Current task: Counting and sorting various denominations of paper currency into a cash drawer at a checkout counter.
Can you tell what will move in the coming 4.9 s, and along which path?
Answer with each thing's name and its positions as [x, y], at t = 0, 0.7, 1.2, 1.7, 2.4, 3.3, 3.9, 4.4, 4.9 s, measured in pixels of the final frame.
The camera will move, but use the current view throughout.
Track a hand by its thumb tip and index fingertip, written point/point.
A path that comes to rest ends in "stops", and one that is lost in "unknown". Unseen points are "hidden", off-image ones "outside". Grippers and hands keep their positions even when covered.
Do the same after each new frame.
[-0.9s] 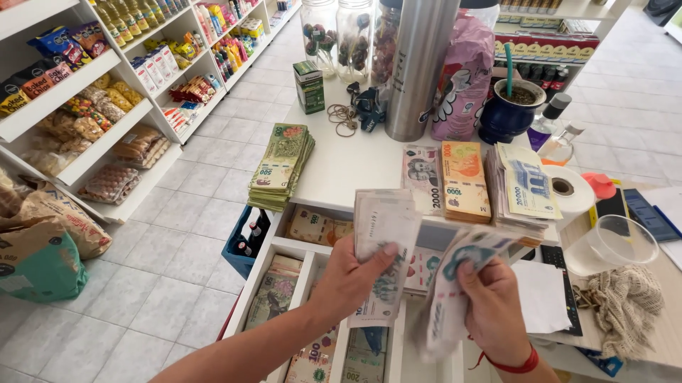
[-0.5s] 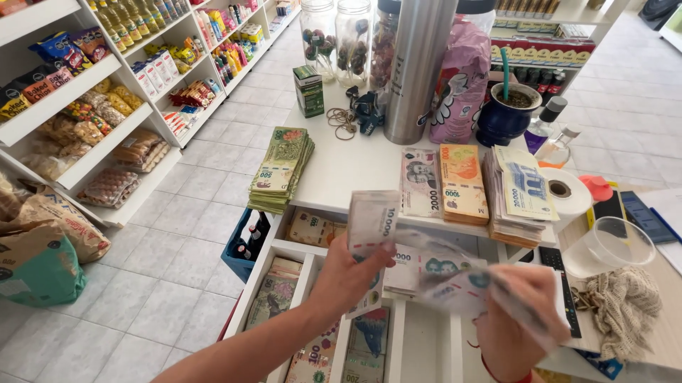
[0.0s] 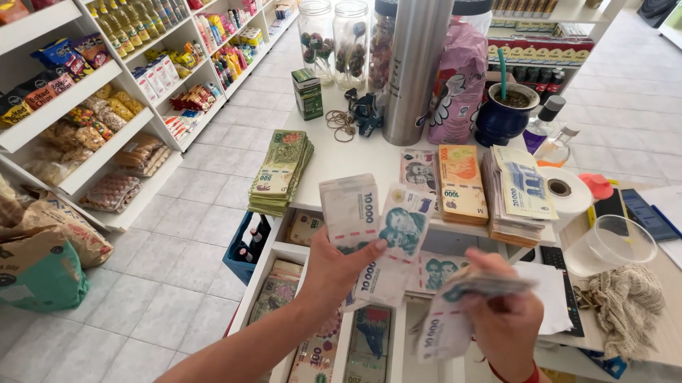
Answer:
stack of 10,000-peso banknotes: [352, 223] [392, 248] [321, 205] [374, 232] [397, 255] [384, 242] [386, 251] [373, 240] [354, 237]
loose bundle of 10,000-peso banknotes: [464, 306] [441, 311] [445, 318] [493, 330] [418, 323] [438, 325] [445, 322] [453, 325] [442, 341]
left hand: [384, 242]/[373, 223] [416, 278]/[410, 261] [359, 214]/[349, 208] [401, 264]/[390, 239] [400, 292]/[393, 282] [404, 276]/[397, 257] [404, 278]/[402, 264] [398, 272]/[390, 253] [370, 236]/[376, 248]
right hand: [468, 289]/[470, 261] [438, 287]/[432, 281] [433, 297]/[425, 290] [485, 314]/[475, 296] [445, 310]/[427, 301] [430, 298]/[421, 281] [438, 287]/[433, 280] [456, 321]/[455, 305] [454, 340]/[446, 324]

